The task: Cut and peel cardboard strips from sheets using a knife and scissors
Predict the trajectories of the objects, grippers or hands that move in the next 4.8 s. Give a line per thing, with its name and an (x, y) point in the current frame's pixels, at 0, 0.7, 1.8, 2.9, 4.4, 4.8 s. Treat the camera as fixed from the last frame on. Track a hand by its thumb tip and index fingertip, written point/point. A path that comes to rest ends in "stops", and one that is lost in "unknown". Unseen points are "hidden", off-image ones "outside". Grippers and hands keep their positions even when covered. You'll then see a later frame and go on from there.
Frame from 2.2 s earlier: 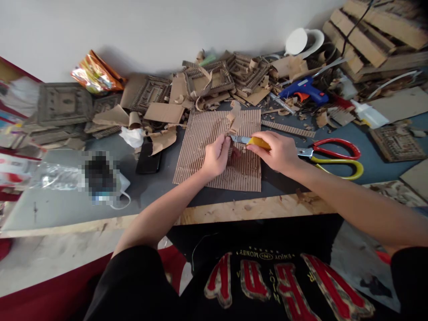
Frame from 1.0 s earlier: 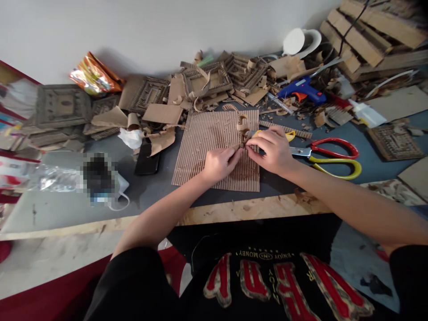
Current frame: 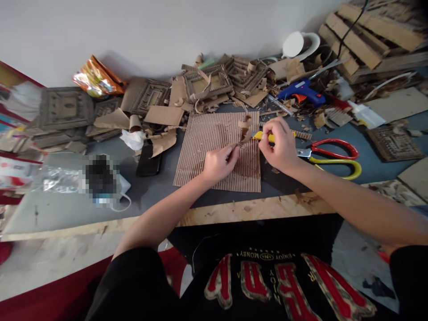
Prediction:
yellow utility knife: (270, 137) (270, 137) (268, 137) (260, 143) stops
curled cardboard strip: (243, 135) (243, 132) (241, 133) (225, 121) (233, 126) (231, 124)
left hand: (238, 149)/(235, 158) (245, 153)/(240, 148) (233, 141)/(235, 143) (225, 139)/(227, 140) (225, 133)/(224, 147) (224, 133)/(226, 145)
right hand: (263, 138)/(262, 139) (249, 149)/(246, 149) (260, 137)/(258, 120) (252, 146)/(249, 136) stops

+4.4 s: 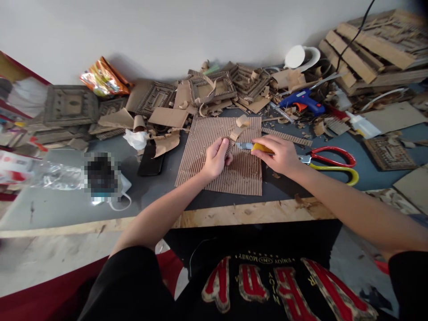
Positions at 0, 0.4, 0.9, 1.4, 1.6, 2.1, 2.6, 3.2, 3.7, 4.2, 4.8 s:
yellow utility knife: (259, 147) (260, 147) (260, 147) (259, 148) (259, 146) (269, 140) stops
curled cardboard strip: (237, 130) (235, 128) (236, 129) (237, 129) (234, 130) (242, 133) (244, 145) stops
left hand: (228, 137)/(227, 150) (228, 137)/(228, 148) (232, 140)/(230, 151) (234, 145)/(234, 154) (231, 141)/(234, 150) (236, 146)/(238, 155) (245, 159)/(239, 167) stops
right hand: (253, 153)/(250, 142) (253, 153)/(250, 142) (252, 152)/(250, 143) (250, 154)/(249, 143) (252, 148)/(251, 141) (252, 152)/(251, 146) (250, 159)/(248, 157) (252, 155)/(255, 157) stops

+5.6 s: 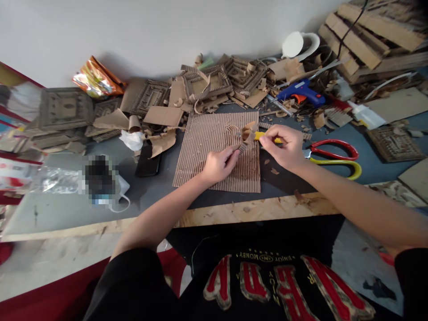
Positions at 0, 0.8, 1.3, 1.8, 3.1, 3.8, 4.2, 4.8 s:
yellow utility knife: (265, 136) (265, 136) (265, 136) (265, 136) (265, 136) (264, 133) (264, 136) (256, 146)
curled cardboard strip: (245, 136) (243, 145) (242, 145) (241, 145) (244, 129) (237, 130) (232, 129) (228, 130)
left hand: (237, 153)/(240, 147) (242, 154)/(239, 147) (243, 153)/(243, 148) (241, 150)/(239, 150) (232, 145)/(232, 145) (232, 143)/(232, 145) (223, 136)/(226, 147) (223, 139)/(230, 144)
right hand: (261, 138)/(267, 148) (249, 148)/(250, 150) (247, 150)/(245, 151) (249, 148)/(250, 151) (274, 122)/(271, 123) (262, 137)/(260, 127) (253, 142)/(261, 126) (251, 151)/(248, 140)

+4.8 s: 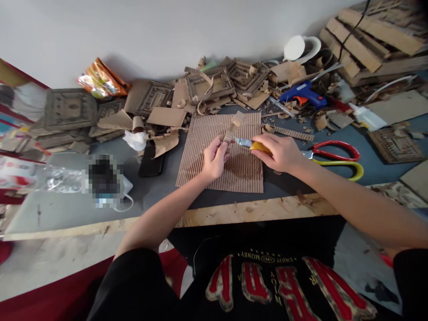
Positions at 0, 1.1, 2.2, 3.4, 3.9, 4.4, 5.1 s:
yellow utility knife: (259, 147) (258, 147) (258, 149) (281, 125) (265, 143) (270, 142) (270, 142)
curled cardboard strip: (231, 131) (233, 132) (239, 134) (244, 120) (239, 133) (247, 140) (250, 139)
left hand: (227, 140)/(233, 144) (228, 139)/(229, 147) (233, 141)/(232, 152) (232, 142)/(239, 144) (235, 143)/(238, 150) (245, 155)/(241, 161) (243, 155)/(242, 158)
right hand: (254, 152)/(251, 141) (252, 152)/(250, 141) (251, 154)/(247, 143) (270, 126)/(269, 119) (254, 146)/(251, 144) (252, 150)/(249, 148) (255, 148)/(253, 150)

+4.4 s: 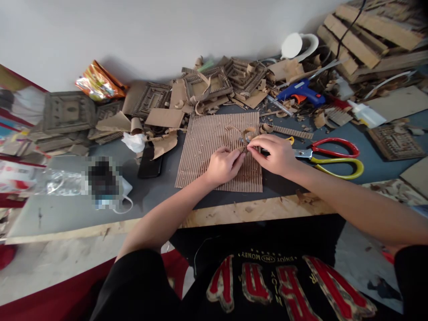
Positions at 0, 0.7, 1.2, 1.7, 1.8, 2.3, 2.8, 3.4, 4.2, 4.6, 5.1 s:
yellow utility knife: (267, 141) (267, 141) (267, 141) (267, 141) (267, 141) (262, 139) (254, 140) (256, 141) (257, 141) (263, 133) (256, 142)
curled cardboard strip: (245, 139) (248, 138) (247, 137) (248, 137) (248, 135) (235, 131) (230, 126) (229, 126) (231, 128) (233, 119) (233, 130)
left hand: (243, 155)/(240, 161) (242, 154)/(241, 157) (243, 154)/(242, 158) (243, 155)/(246, 153) (240, 152)/(246, 147) (232, 141)/(236, 142) (227, 139)/(232, 137) (227, 139)/(232, 137) (231, 141)/(235, 147) (227, 142)/(233, 141) (231, 145)/(233, 154)
right hand: (251, 149)/(248, 148) (253, 147)/(252, 149) (254, 149)/(253, 151) (255, 149)/(254, 151) (258, 144)/(255, 145) (257, 144)/(260, 138) (251, 148)/(252, 136) (252, 147)/(253, 137) (253, 147)/(253, 136) (259, 138)/(257, 121) (251, 145)/(251, 132)

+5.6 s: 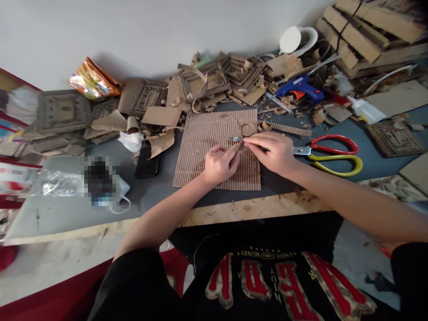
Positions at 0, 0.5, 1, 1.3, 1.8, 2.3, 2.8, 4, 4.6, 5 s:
left hand: (237, 153)/(240, 155) (238, 154)/(243, 147) (238, 152)/(241, 147) (238, 151)/(240, 150) (239, 153)/(242, 148) (239, 153)/(243, 148) (239, 153)/(243, 147) (232, 149)/(239, 139) (237, 152)/(242, 143) (239, 154)/(244, 148)
right hand: (247, 146)/(242, 142) (250, 145)/(248, 147) (252, 146)/(250, 143) (249, 145)/(245, 143) (250, 145)/(249, 146) (252, 148)/(251, 148) (253, 148)/(254, 150) (255, 147)/(252, 146) (251, 145)/(248, 145) (254, 147)/(254, 148)

